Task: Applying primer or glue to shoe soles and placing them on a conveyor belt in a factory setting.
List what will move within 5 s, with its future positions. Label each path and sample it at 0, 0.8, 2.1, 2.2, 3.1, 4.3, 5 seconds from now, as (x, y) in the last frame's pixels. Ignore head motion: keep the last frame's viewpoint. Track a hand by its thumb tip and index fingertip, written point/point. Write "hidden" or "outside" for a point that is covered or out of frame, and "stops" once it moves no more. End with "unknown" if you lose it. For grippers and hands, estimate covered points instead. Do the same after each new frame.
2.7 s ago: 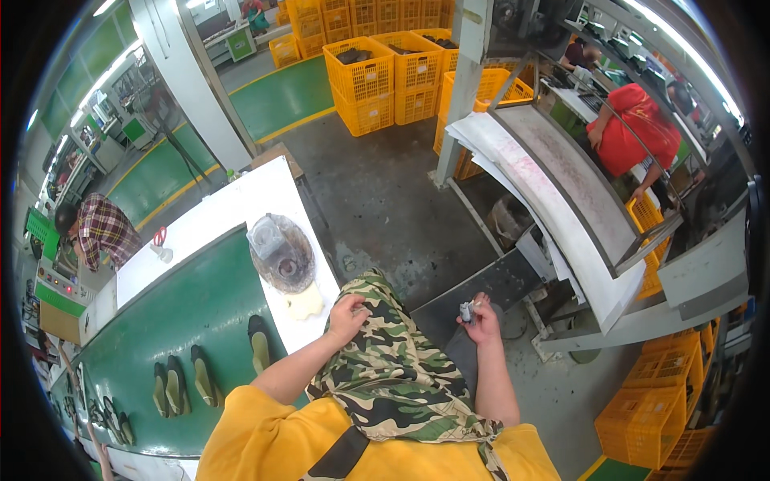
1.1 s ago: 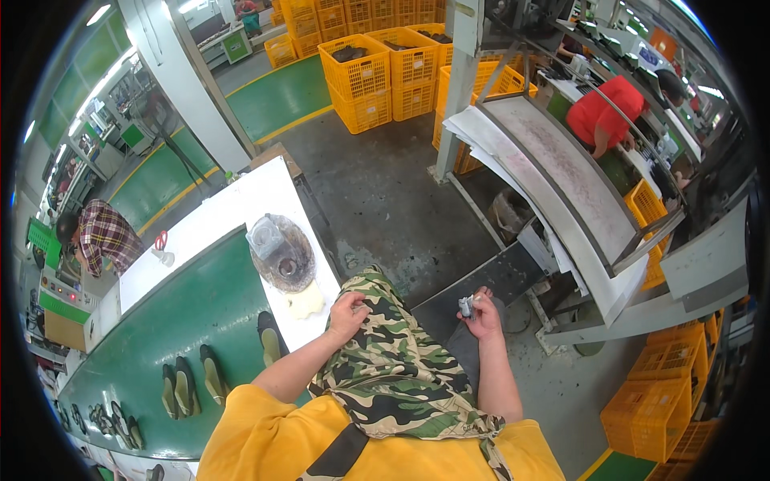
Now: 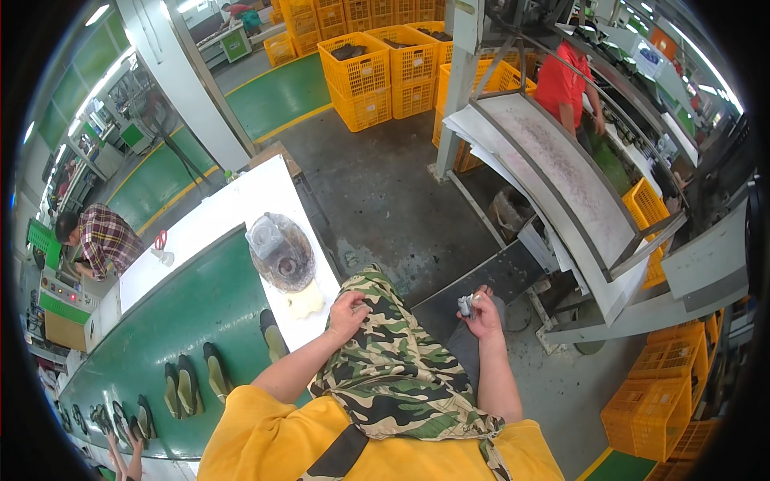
olive green and black flat shoe: (273, 337) (273, 337) (249, 309) (263, 288) (342, 300) (380, 317) (373, 305)
small gray-white wad of cloth: (466, 305) (472, 301) (444, 286) (428, 279) (391, 268) (396, 265) (417, 320)
left hand: (366, 308)/(362, 298) (289, 350)/(267, 350) (239, 310)/(240, 295) (261, 297)/(260, 274) (375, 322)/(370, 275) (375, 333)/(399, 303) (361, 304)/(379, 285)
right hand: (474, 300)/(477, 301) (479, 294)/(479, 294) (450, 282)/(454, 280) (434, 275)/(440, 273) (397, 265)/(406, 261) (409, 264)/(414, 260) (426, 324)/(434, 319)

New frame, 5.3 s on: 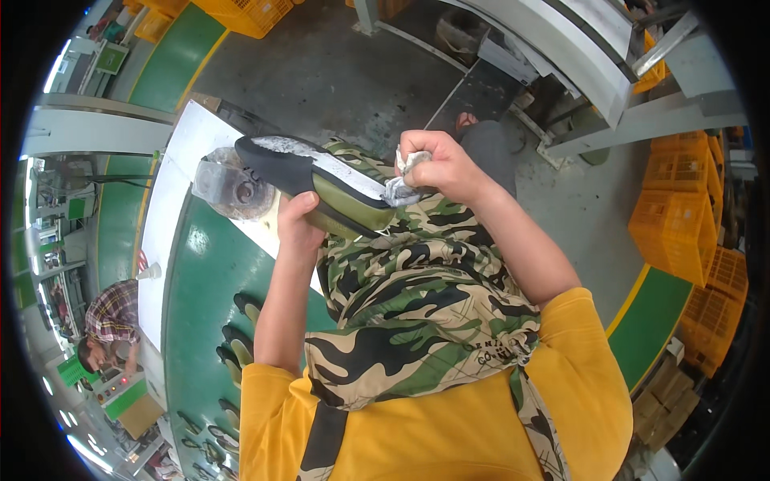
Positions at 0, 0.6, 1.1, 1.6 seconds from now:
olive green and black flat shoe: (315, 183) (311, 169) (297, 154) hidden
small gray-white wad of cloth: (405, 183) (402, 153) (432, 124) (406, 141)
left hand: (311, 195)/(318, 160) (340, 192)/(324, 156) (325, 170)/(303, 141) unknown
right hand: (405, 175)/(411, 167) (396, 166)/(401, 158) (439, 118)/(445, 120) (411, 138)/(418, 137)

